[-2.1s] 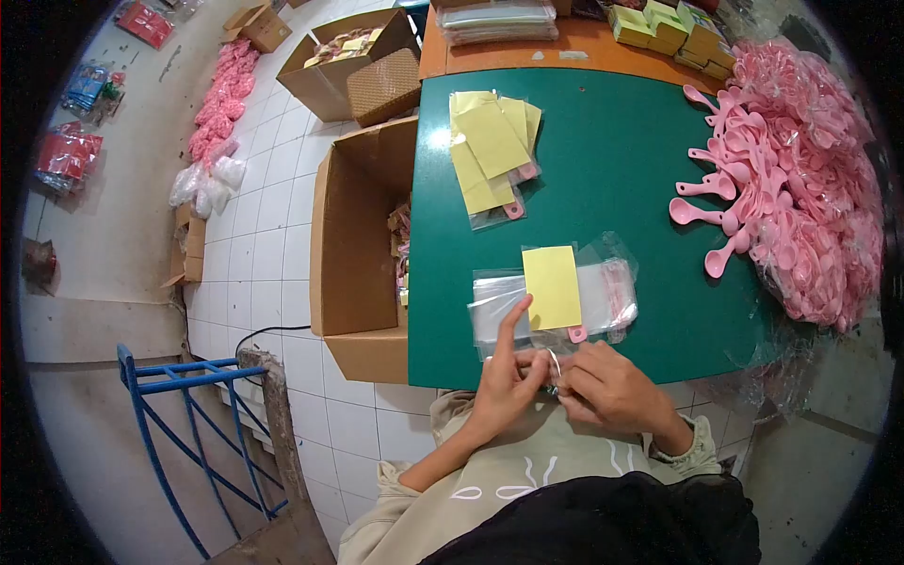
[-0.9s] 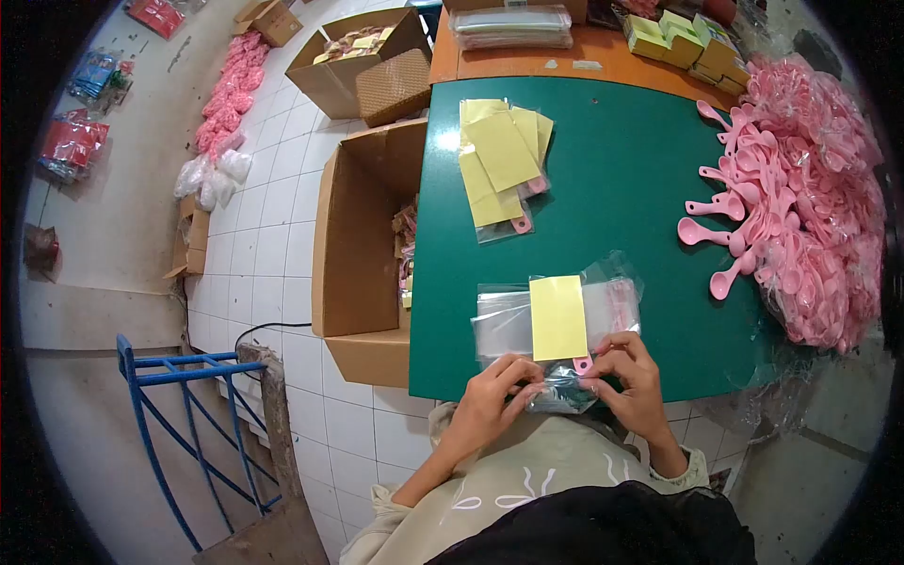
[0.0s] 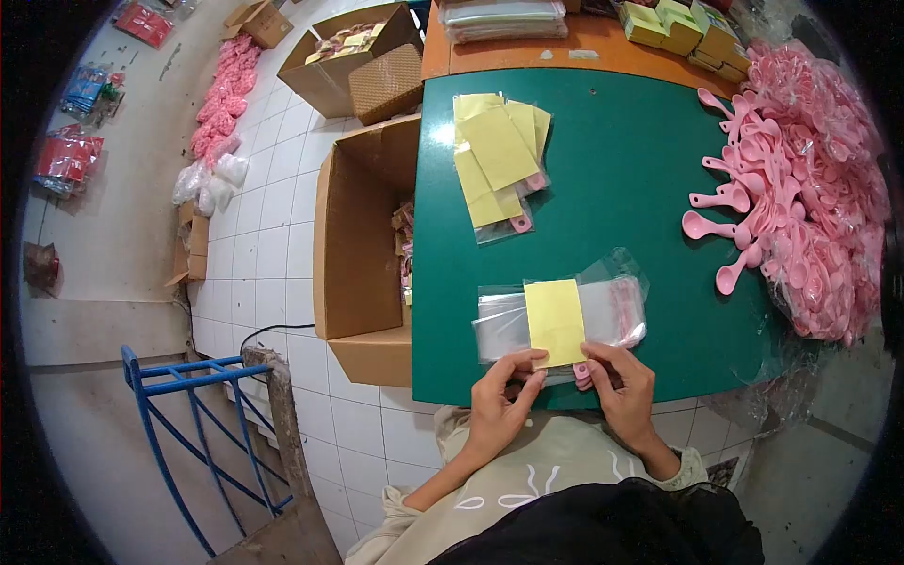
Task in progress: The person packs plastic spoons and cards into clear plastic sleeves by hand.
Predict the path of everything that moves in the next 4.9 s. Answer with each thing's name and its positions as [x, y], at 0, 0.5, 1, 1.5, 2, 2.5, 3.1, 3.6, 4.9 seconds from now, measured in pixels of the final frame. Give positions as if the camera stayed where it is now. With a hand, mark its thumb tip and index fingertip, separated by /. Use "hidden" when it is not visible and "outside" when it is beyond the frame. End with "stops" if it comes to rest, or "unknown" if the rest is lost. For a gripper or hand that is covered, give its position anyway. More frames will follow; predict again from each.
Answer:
packet with yellow card and pink spoon: [557, 331] [551, 285] [473, 139] [349, 200] hidden hidden hidden hidden hidden
pile of yellow spoon packets: [500, 160] [500, 160] [485, 187] [362, 224] hidden hidden hidden hidden hidden
stack of printed cards: [640, 24] [640, 24] [640, 24] [640, 24] [640, 24] [640, 24] [640, 24] [639, 17] [603, 79]
left hand: [542, 378]/[537, 354] [530, 344]/[528, 292] [466, 149]/[436, 132] [311, 199]/[287, 191] [346, 307]/[345, 297] [314, 294]/[309, 276] [364, 48]/[374, 19] [308, 42]/[319, 34] [548, 64]/[547, 56]
right hand: [593, 364]/[588, 346] [599, 329]/[595, 276] [476, 158]/[496, 116] [353, 209]/[363, 157] [725, 312]/[736, 266] [745, 150]/[752, 136] [763, 36]/[762, 46] [622, 31]/[646, 15] [650, 74]/[607, 72]

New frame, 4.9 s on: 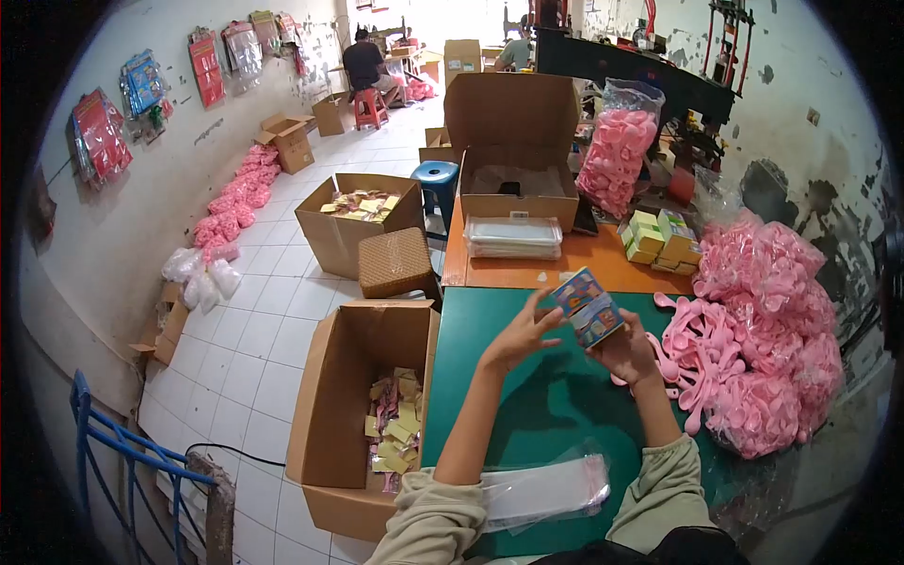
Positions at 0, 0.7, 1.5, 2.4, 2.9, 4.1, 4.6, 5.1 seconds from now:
stack of printed cards: [588, 308] [510, 322] [526, 321] [553, 322] [553, 319] [548, 325] [533, 317] [524, 315]
paper band: [590, 311] [509, 320] [533, 332] [552, 326] [552, 325] [550, 333] [543, 334] [529, 328]
left hand: [556, 305]/[552, 291] [485, 301]/[501, 298] [531, 309]/[512, 293] [565, 345]/[542, 307] [563, 341]/[541, 307] [559, 338]/[543, 319] [539, 323]/[534, 313] [521, 311]/[526, 307]
right hand: [622, 308]/[592, 306] [697, 325]/[700, 305] [540, 350]/[548, 315] [565, 325]/[567, 305] [568, 319]/[569, 298] [602, 323]/[593, 299] [592, 329]/[588, 312] [559, 333]/[554, 295]

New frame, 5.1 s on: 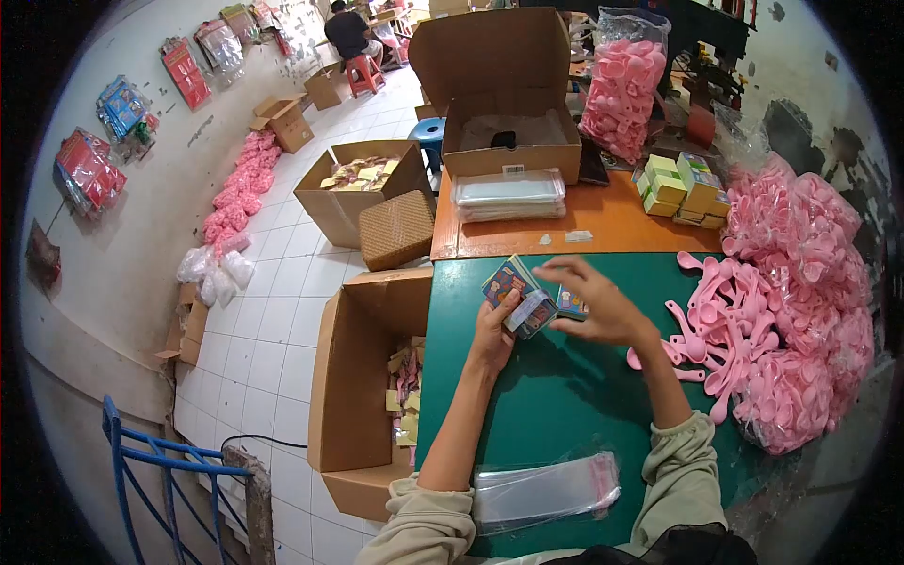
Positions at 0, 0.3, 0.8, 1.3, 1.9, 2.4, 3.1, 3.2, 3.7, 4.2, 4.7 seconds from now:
stack of printed cards: [517, 295] [504, 294] [494, 300] [524, 299] [602, 303] [593, 311] [581, 344] [588, 346] [590, 325] [645, 235] [647, 240]
paper band: [525, 309] [533, 329] hidden hidden hidden hidden hidden hidden hidden hidden hidden
left hand: [514, 289]/[522, 282] [491, 284]/[499, 277] [482, 284]/[484, 280] [511, 278]/[522, 271] [566, 294]/[534, 279] [576, 326]/[553, 279] [563, 353]/[554, 293] [564, 350]/[555, 291] [560, 339]/[537, 289] [553, 340]/[558, 304] [577, 459]/[569, 434]
right hand: [559, 317]/[549, 272] [557, 339]/[554, 319] unknown

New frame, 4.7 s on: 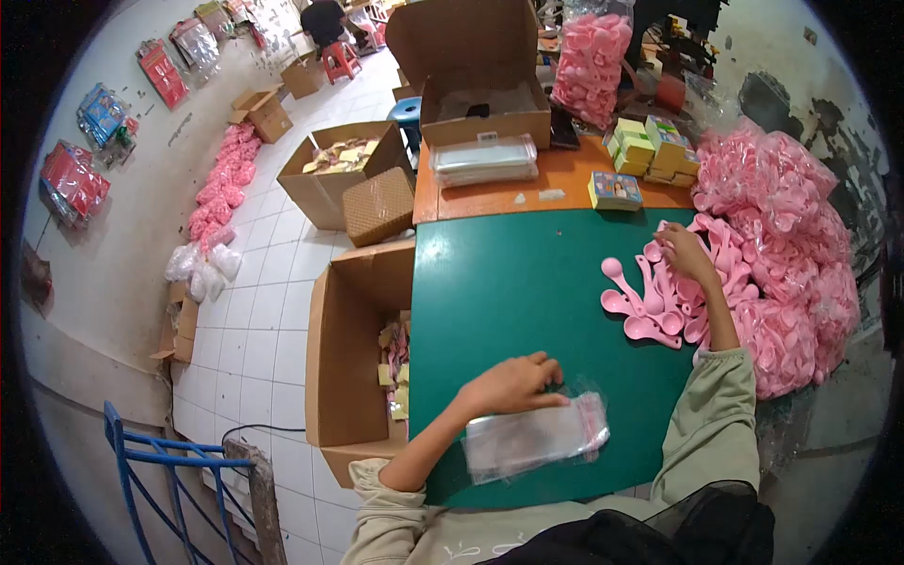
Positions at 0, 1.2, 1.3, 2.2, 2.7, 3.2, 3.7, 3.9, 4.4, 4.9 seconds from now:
clear plastic sleeve: [544, 421] [546, 374] [546, 371] [554, 351] [554, 316] [555, 312] [556, 300] [546, 289] [535, 286] [551, 312]
pink plastic spoon: hidden hidden hidden [659, 284] [610, 265] [589, 286] [555, 303] [529, 312] [516, 312] [521, 332]
printed card with yellow back: hidden hidden hidden hidden hidden hidden hidden hidden [620, 187] [579, 295]
left hand: [563, 399]/[553, 376] [545, 365]/[546, 353] [544, 363]/[546, 354] [561, 331]/[560, 332] [563, 294]/[563, 298] [569, 293]/[573, 297] [553, 273]/[568, 289] [531, 258]/[549, 273] [522, 261]/[539, 272] [543, 289]/[546, 298]
right hand: [667, 250]/[660, 234] [824, 314]/[822, 292] [819, 305]/[831, 298] [662, 297]/[655, 281] [635, 250]/[650, 227] [608, 264]/[624, 237] [598, 304]/[586, 271] [617, 221]/[590, 220] [636, 192]/[637, 194] [612, 285]/[607, 275]

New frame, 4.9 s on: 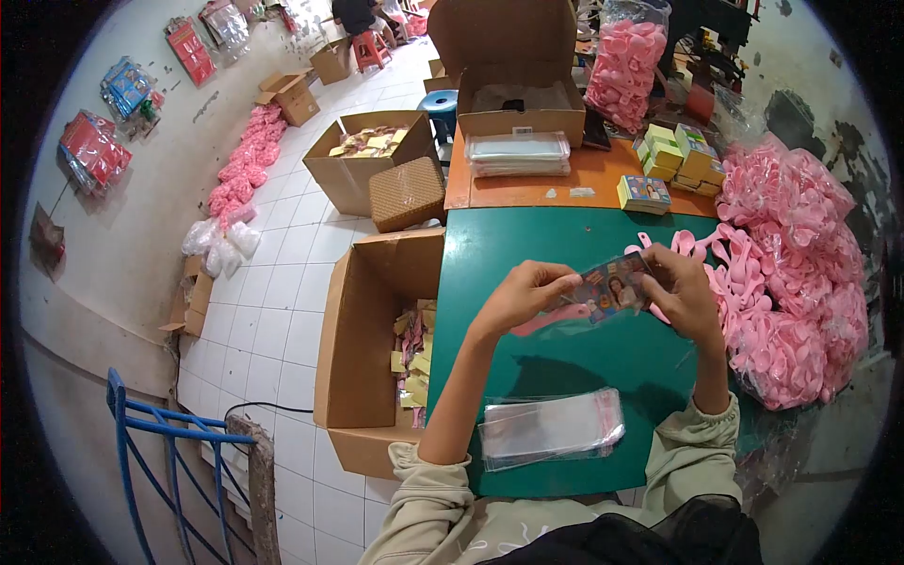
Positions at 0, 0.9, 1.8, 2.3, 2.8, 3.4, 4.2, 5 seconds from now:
clear plastic sleeve: [582, 301] [579, 295] [549, 299] [546, 298] [547, 302] [550, 310] [551, 306] [544, 297]
pink plastic spoon: [551, 318] [568, 303] hidden hidden [565, 312] [563, 319] stops
printed card with yellow back: [610, 285] [585, 291] [543, 279] [544, 281] [544, 286] stops
left hand: [575, 277]/[577, 288] [546, 295]/[550, 253] [526, 319]/[520, 295] [536, 329]/[529, 301] [543, 335]/[526, 296] [545, 335]/[549, 323] [545, 337]/[543, 326] [537, 325]/[528, 318]
right hand: [642, 278]/[638, 268] [610, 296]/[625, 296] [560, 342]/[557, 325] [561, 358]/[559, 343] [557, 364]/[557, 355] [832, 330]/[840, 318] [579, 332]/[579, 318] [571, 312]/[577, 315]

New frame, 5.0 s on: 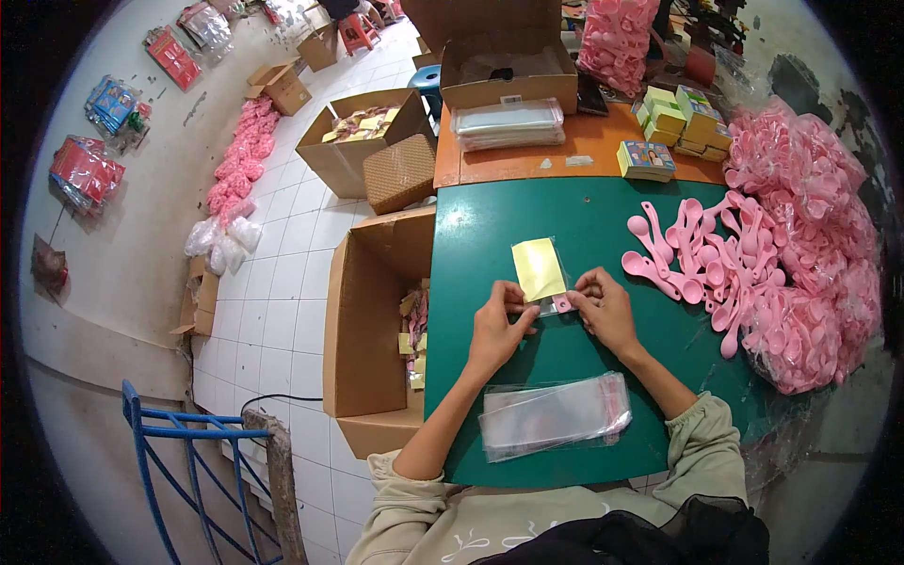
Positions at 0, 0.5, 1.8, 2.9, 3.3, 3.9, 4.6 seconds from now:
clear plastic sleeve: hidden hidden [561, 400] [566, 377] stops
pink plastic spoon: [648, 273] [648, 273] [636, 281] [622, 323] stops
left hand: [535, 307]/[524, 300] [533, 311]/[527, 284] [579, 373]/[580, 359] [579, 347]/[577, 327] [581, 349]/[581, 329] [583, 349]/[586, 322] [585, 344]/[589, 326]
right hand: [570, 292]/[578, 294] [571, 297]/[569, 276] [657, 291]/[657, 281] [653, 299]/[666, 286] [652, 302]/[665, 293] stops

